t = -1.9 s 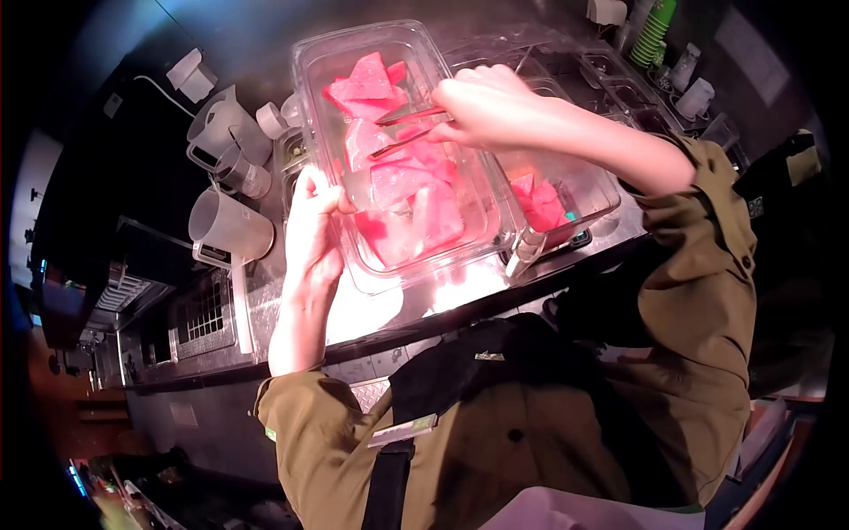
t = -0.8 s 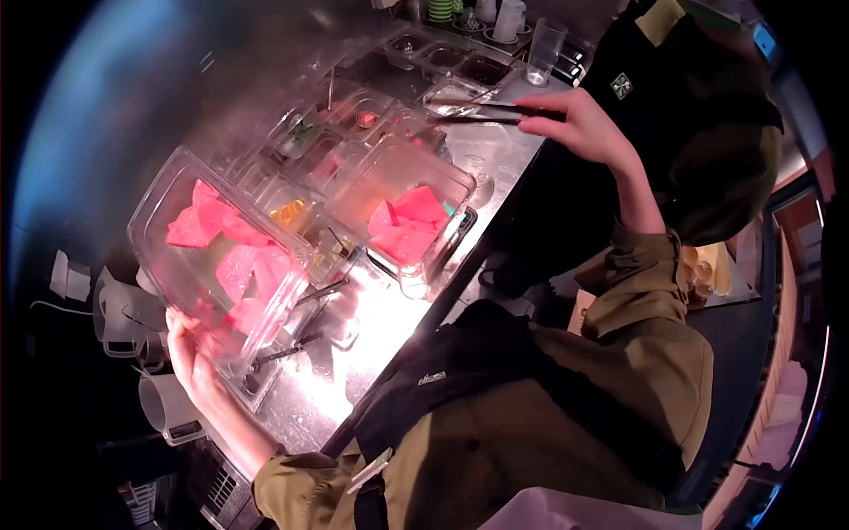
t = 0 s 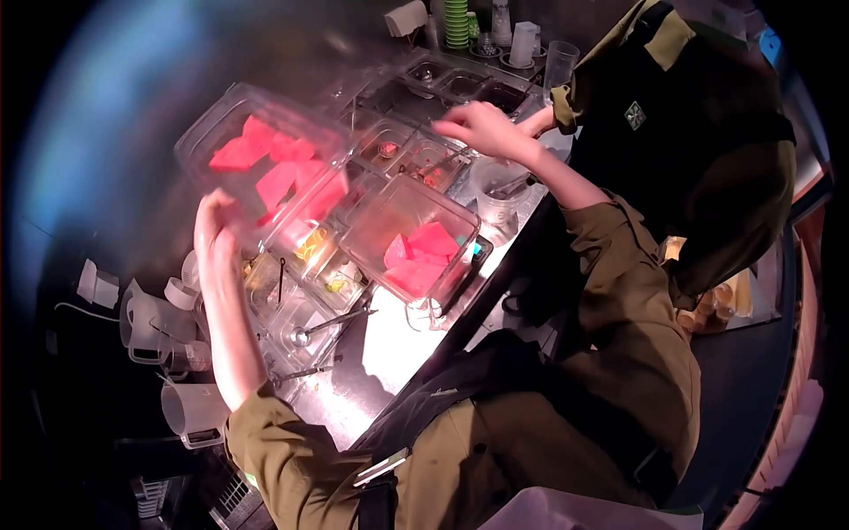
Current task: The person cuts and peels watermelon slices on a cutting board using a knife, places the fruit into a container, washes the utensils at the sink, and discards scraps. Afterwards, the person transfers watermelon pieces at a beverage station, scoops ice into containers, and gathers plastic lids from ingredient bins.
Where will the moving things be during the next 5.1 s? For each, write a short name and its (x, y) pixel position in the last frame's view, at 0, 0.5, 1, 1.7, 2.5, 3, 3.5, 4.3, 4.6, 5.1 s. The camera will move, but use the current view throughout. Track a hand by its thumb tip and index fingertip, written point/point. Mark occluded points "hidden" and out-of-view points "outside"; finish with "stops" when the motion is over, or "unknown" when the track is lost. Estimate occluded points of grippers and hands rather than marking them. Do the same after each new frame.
large clear watermelon bin: (263, 166) (387, 60) (426, 89) (404, 112) hidden hidden hidden hidden hidden hidden
left hand: (235, 201)/(231, 201) (359, 52)/(354, 67) (219, 360)/(220, 352) (313, 461)/(324, 446) outside unknown
right hand: (436, 139)/(450, 134) (447, 48)/(449, 51) (454, 70)/(456, 69) (441, 104)/(444, 99) (274, 523)/(259, 516) unknown

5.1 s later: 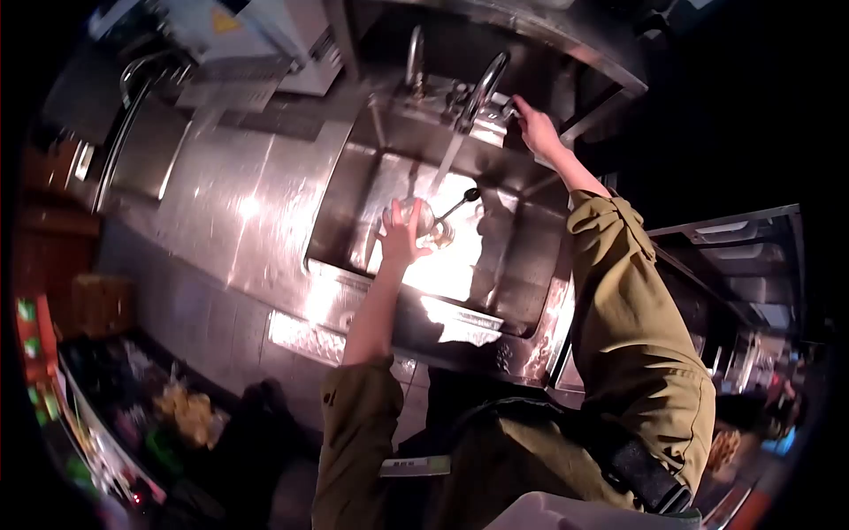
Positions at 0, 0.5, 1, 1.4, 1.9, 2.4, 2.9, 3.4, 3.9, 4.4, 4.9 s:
tall clear plastic shaker cup: (411, 219) (429, 225) (410, 210) (430, 202) (463, 255) (447, 226) (444, 177) (429, 211) (610, 329) (650, 455) (652, 434)
left hand: (428, 250)/(416, 203) (437, 252)/(419, 203) (427, 230)/(410, 193) (437, 223)/(418, 176) (417, 185)/(400, 207) (445, 208)/(396, 194) (457, 202)/(427, 156) (430, 208)/(443, 208) (619, 324)/(610, 293) (668, 486)/(650, 464) (669, 454)/(652, 455)
right hand: (522, 123)/(514, 95) (528, 123)/(513, 96) (518, 158)/(532, 133) (450, 212)/(453, 184) (448, 231)/(460, 205) (455, 234)/(469, 191) (510, 134)/(517, 131) (642, 322)/(630, 304) (723, 367)/(721, 364) (670, 352)/(668, 350) (678, 343)/(679, 342)

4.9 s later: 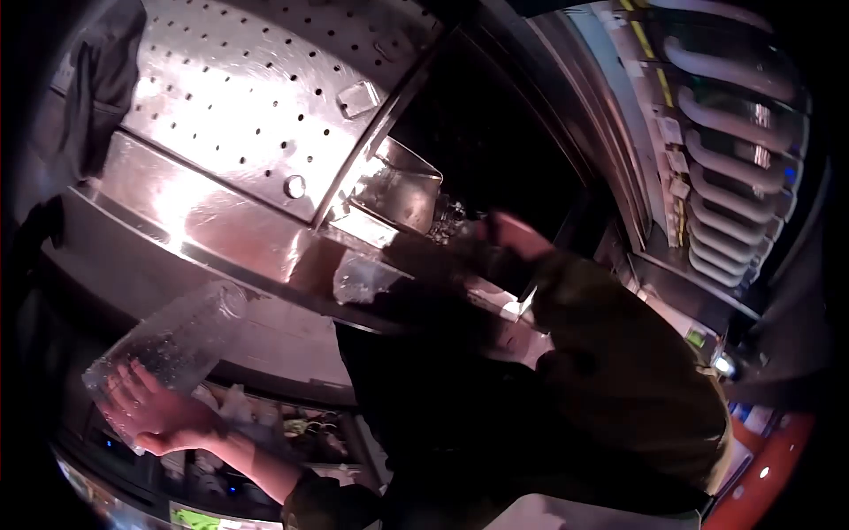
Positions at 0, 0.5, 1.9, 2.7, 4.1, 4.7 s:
tall clear plastic shaker cup: (166, 355) (187, 385) (463, 215) (185, 148) hidden (559, 225)
metal ice scoop: (467, 232) hidden (550, 153) hidden (496, 223) hidden
left hand: (130, 438)/(104, 396) (182, 422)/(154, 397) (475, 230)/(530, 105) unknown
right hand: (441, 205)/(446, 208) (439, 126)/(441, 130) (602, 165)/(592, 169) (455, 157)/(455, 167) (523, 213)/(508, 207) unknown

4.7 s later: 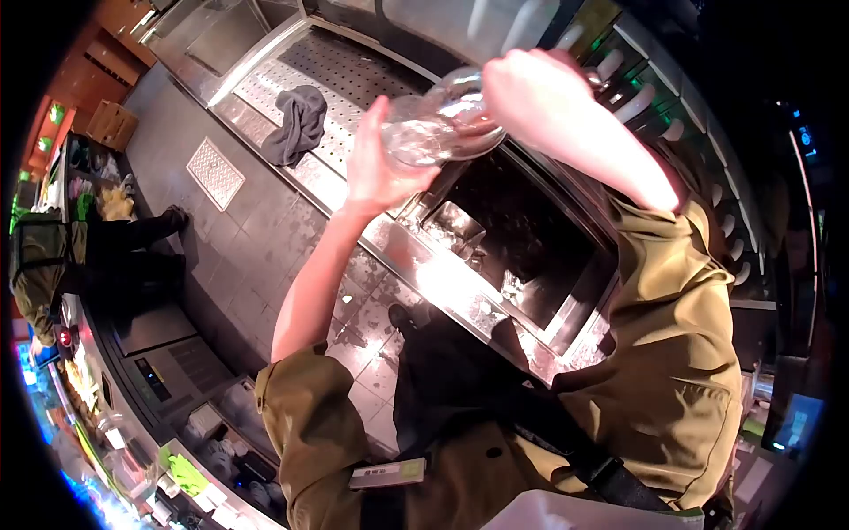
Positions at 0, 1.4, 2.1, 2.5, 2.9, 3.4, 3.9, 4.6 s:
tall clear plastic shaker cup: (415, 139) (337, 130) (440, 175) (422, 164) (620, 383) (657, 429) (646, 442) (418, 163)
metal ice scoop: (464, 113) (471, 220) (520, 169) hidden hidden hidden hidden hidden
left hand: (435, 171)/(375, 100) (358, 119)/(303, 106) (425, 205)/(441, 126) (411, 211)/(398, 88) (587, 417)/(686, 304) (644, 474)/(666, 448) (640, 490)/(654, 446) (407, 157)/(361, 94)
right hand: (500, 96)/(514, 100) (496, 219)/(495, 224) (566, 160)/(576, 164) (503, 240)/(506, 243) (499, 277)/(505, 275) (512, 436)/(521, 432) (538, 442)/(544, 436) (542, 289)/(551, 279)

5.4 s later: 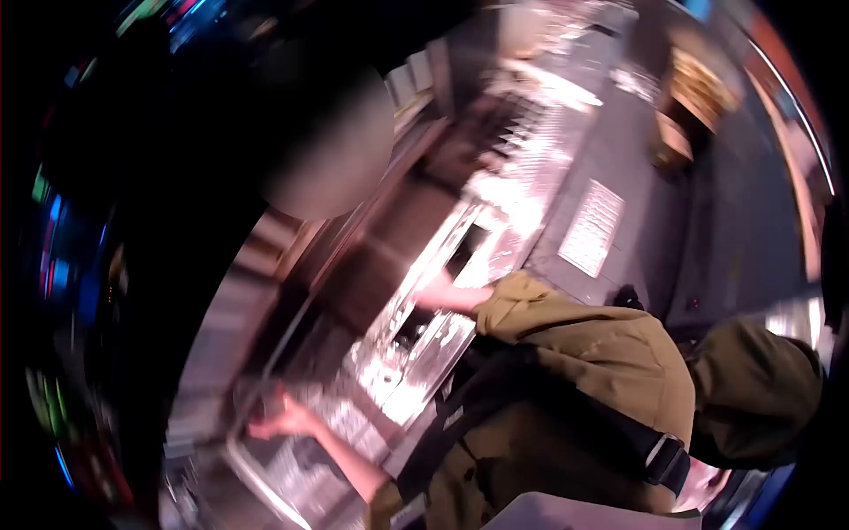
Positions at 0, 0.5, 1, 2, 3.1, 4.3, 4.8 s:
tall clear plastic shaker cup: (281, 395) (333, 385) hidden hidden hidden hidden hidden
steel ice bin lid: (382, 254) (499, 227) (632, 145) hidden hidden hidden hidden
left hand: (279, 385)/(248, 425) (353, 350)/(335, 364) (735, 200)/(735, 195) (697, 58)/(701, 60) outside outside (527, 8)/(524, 8)
right hand: (412, 293)/(419, 288) (453, 307)/(452, 293) (685, 163)/(682, 164) (684, 70)/(683, 69) outside outside outside

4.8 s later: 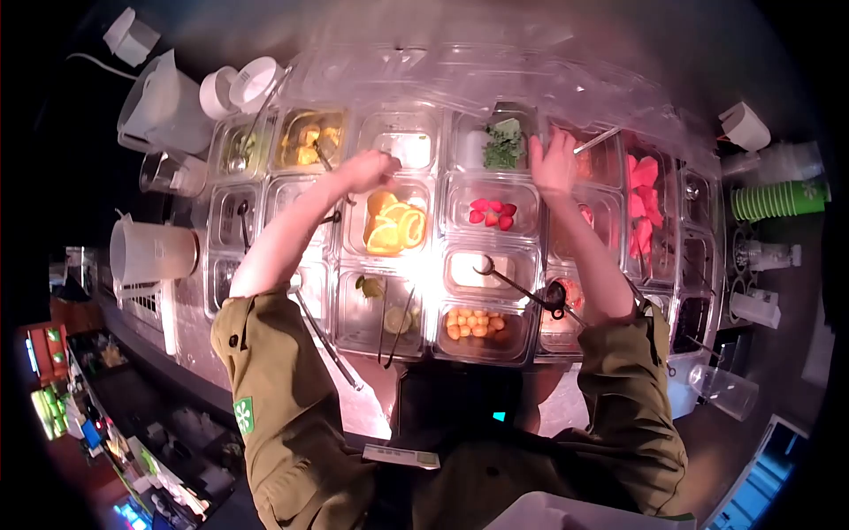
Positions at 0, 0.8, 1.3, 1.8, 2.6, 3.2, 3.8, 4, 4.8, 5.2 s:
small empty clear container: (398, 146) (395, 143) (369, 156) (230, 391) (231, 375) stops
clear plastic lids: (385, 77) (385, 77) (385, 77) (385, 77) (356, 69) (363, 46) (240, 116) (159, 363) (234, 392) (237, 411)
left hand: (391, 179)/(395, 172) (369, 134)/(366, 127) (329, 146)/(332, 139) (245, 432)/(244, 432) (223, 230)/(220, 210) (354, 68)/(341, 71) (222, 162)/(227, 150) (148, 359)/(136, 340) (203, 397)/(207, 382) (199, 400)/(205, 376)
right hand: (535, 139)/(553, 130) (532, 124)/(543, 112) (532, 138)/(547, 118) (372, 115)/(373, 82) (356, 84)/(332, 59) (354, 66)/(354, 52) (218, 175)/(191, 171) (167, 401)/(148, 394) (236, 423)/(224, 410) (249, 434)/(240, 410)

